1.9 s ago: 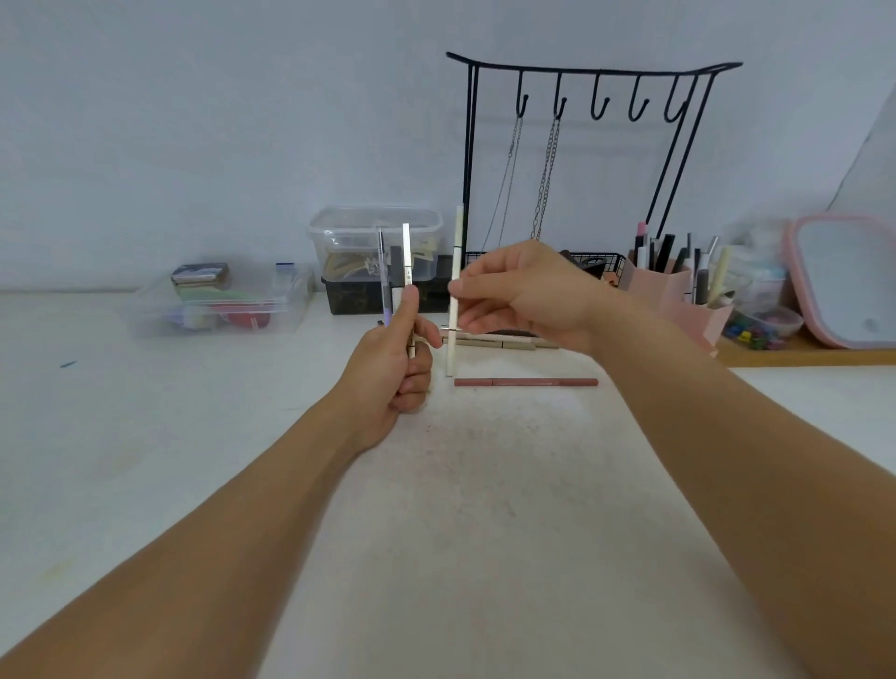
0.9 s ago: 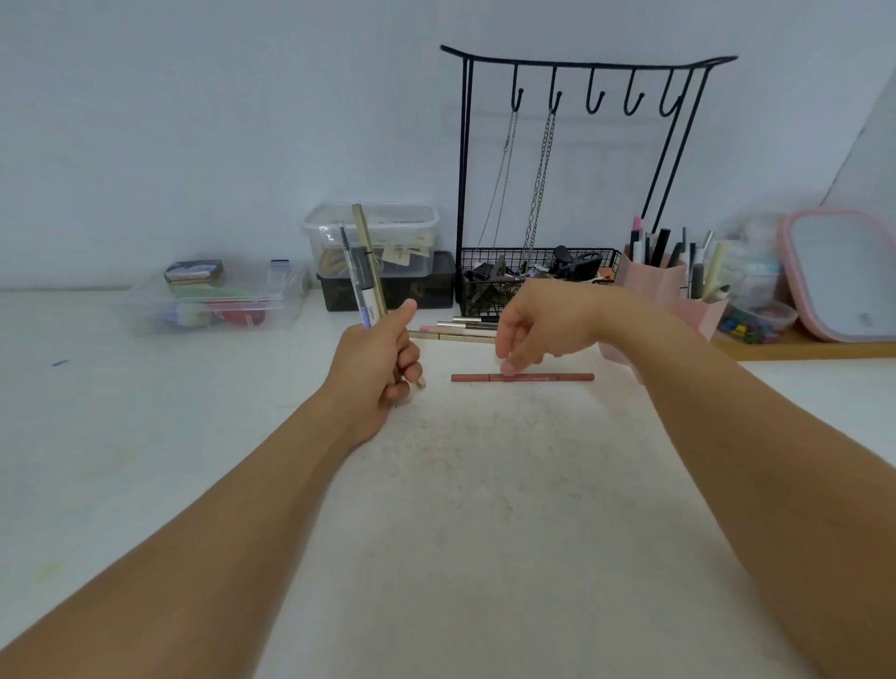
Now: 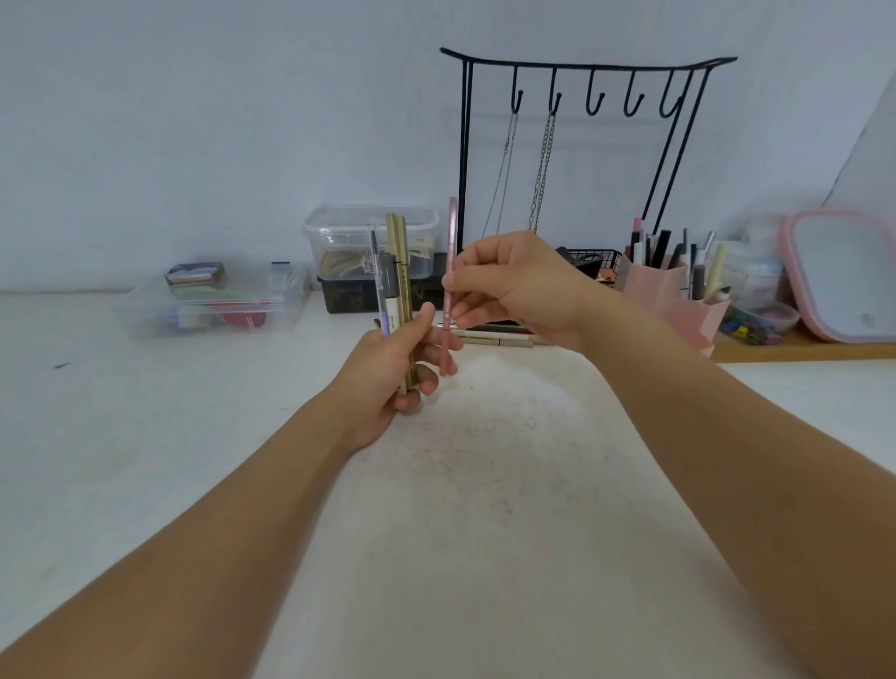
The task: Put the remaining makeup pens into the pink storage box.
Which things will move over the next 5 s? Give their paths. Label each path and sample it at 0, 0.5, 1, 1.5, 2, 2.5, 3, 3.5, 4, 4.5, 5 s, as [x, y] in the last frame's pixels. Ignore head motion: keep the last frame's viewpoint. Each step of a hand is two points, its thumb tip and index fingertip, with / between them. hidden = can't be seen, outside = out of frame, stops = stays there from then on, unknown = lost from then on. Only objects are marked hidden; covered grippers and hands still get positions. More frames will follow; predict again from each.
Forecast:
bunch of makeup pens: [393, 297] [408, 301] [371, 295] [366, 295] [372, 295] [367, 295] [357, 296] [360, 296] [356, 296] [362, 293] [364, 293]
reddish-brown makeup pen: [448, 286] [424, 298] hidden hidden hidden hidden hidden hidden hidden hidden hidden
beige makeup pen: [476, 339] [476, 339] [476, 339] [469, 343] [468, 293] [387, 302] hidden hidden hidden hidden hidden
gold makeup pen: hidden hidden hidden hidden hidden hidden [403, 357] [436, 309] [412, 241] [366, 271] hidden
left hand: [433, 303]/[460, 348] [448, 307]/[438, 355] [417, 307]/[387, 347] [406, 302]/[391, 347] [426, 295]/[413, 335] [414, 302]/[413, 327] [397, 293]/[402, 323] [392, 287]/[394, 328] [373, 274]/[394, 326] [400, 271]/[400, 331] [408, 293]/[398, 328]
right hand: [448, 286]/[448, 290] [427, 310]/[425, 309] [522, 338]/[520, 335] [520, 350]/[518, 341] [490, 329]/[491, 325] [402, 350]/[418, 328] [416, 358]/[422, 368] [456, 344]/[463, 355] [444, 291]/[442, 300] [395, 335]/[398, 348] [485, 341]/[491, 337]

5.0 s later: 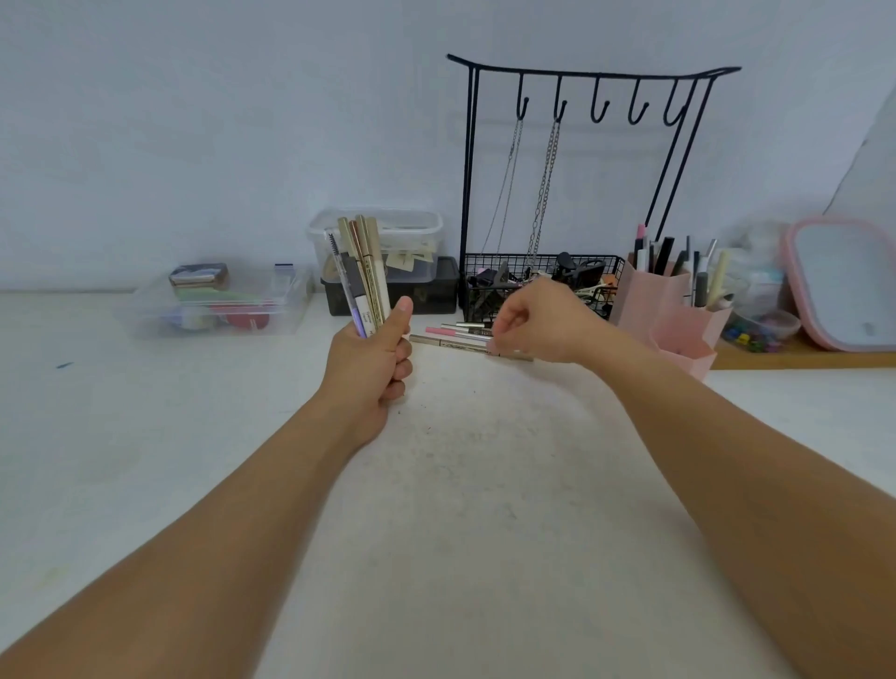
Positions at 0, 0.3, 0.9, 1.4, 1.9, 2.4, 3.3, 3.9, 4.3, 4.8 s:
gold makeup pen: [472, 349] [471, 348] [441, 277] [395, 298] hidden hidden hidden hidden hidden hidden
dark brown makeup pen: hidden hidden hidden hidden [493, 333] [492, 342] [384, 299] hidden hidden hidden
gray makeup pen: [534, 340] [534, 340] [534, 340] [534, 340] [534, 340] [534, 340] [534, 340] [534, 340] [531, 343] [437, 291]
left hand: [412, 298]/[401, 331] [414, 292]/[396, 336] [403, 282]/[407, 335] [418, 299]/[426, 347] [422, 300]/[392, 334] [418, 299]/[398, 339] [427, 298]/[426, 339] [418, 306]/[392, 332] [420, 306]/[394, 333] [421, 294]/[422, 335]
right hand: [488, 345]/[494, 341] [506, 359]/[505, 356] [444, 316]/[452, 332] [411, 356]/[410, 364] [517, 348]/[522, 338] [505, 358]/[513, 355] [405, 357]/[414, 356] [553, 335]/[541, 337] [550, 345]/[544, 352] [441, 309]/[433, 310]

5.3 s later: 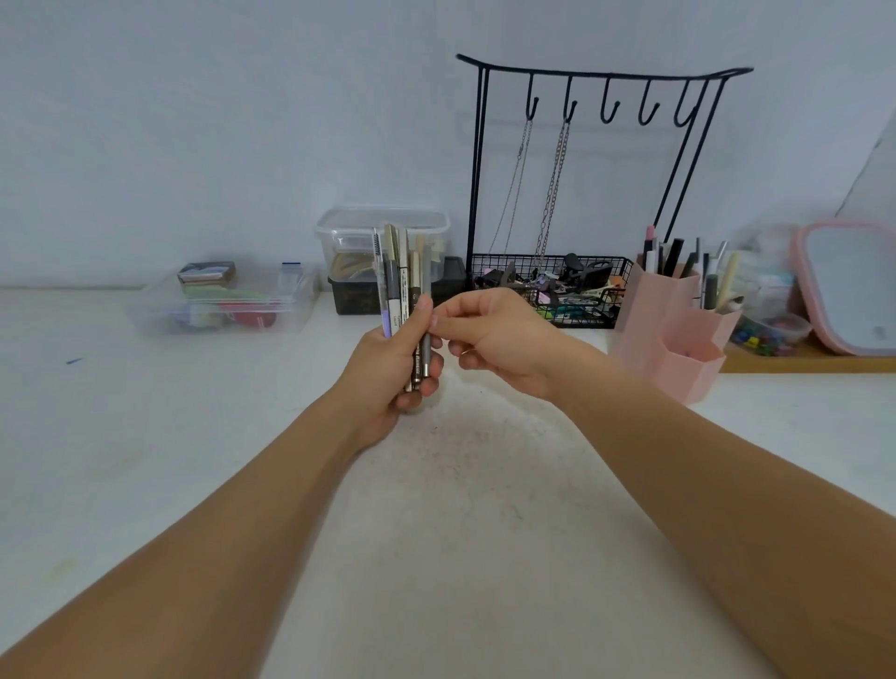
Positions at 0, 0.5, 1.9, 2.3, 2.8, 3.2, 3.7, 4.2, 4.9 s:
bunch of makeup pens: [400, 305] [382, 293] [379, 303] [383, 297] [356, 300] [379, 297] [412, 305] [450, 308] [631, 301]
pink storage box: [673, 332] [673, 332] [673, 332] [673, 332] [673, 332] [673, 332] [673, 332] [673, 332] [708, 321]
black makeup pen with silver cap: [514, 333] [513, 334] [420, 300] [410, 299] hidden hidden hidden hidden hidden
pink and silver makeup pen: [485, 344] [485, 344] [485, 344] [485, 344] [458, 382] [458, 308] [432, 311] hidden hidden
left hand: [432, 294]/[439, 343] [435, 299]/[423, 322] [412, 291]/[442, 331] [431, 313]/[416, 336] [403, 306]/[394, 324] [429, 293]/[408, 334] [468, 326]/[454, 353] [450, 341]/[460, 351] [496, 387]/[493, 387]
right hand: [429, 328]/[428, 331] [530, 335]/[536, 330] [422, 337]/[430, 338] [429, 360]/[440, 346] [468, 386]/[502, 395] [456, 345]/[456, 357] [438, 364]/[446, 360] [399, 323]/[413, 344] [601, 315]/[615, 334]

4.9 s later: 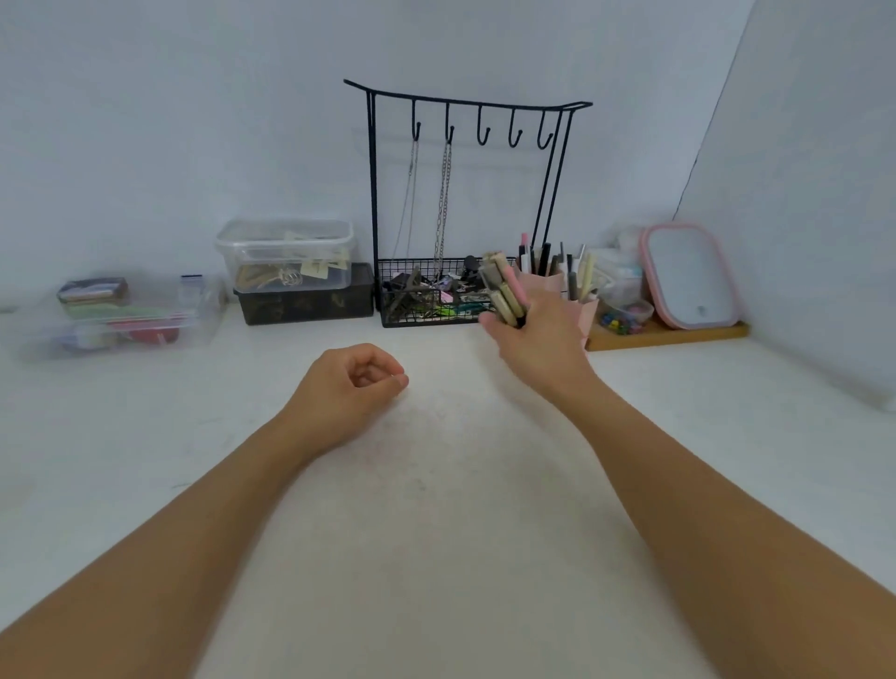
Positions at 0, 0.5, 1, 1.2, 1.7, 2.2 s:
bunch of makeup pens: [510, 297] [476, 336] [520, 286] [496, 300] [471, 328] [470, 326]
pink storage box: [557, 311] [509, 317] [438, 347] stops
left hand: [405, 380]/[401, 380] [405, 373]/[399, 359] [423, 376]/[386, 305] [422, 376]/[388, 307] [418, 376]/[396, 311] [421, 376]/[397, 309]
right hand: [487, 310]/[500, 325] [463, 358]/[480, 362] [480, 258]/[479, 276] [458, 278]/[453, 296] [447, 297]/[480, 262] [450, 288]/[497, 245]

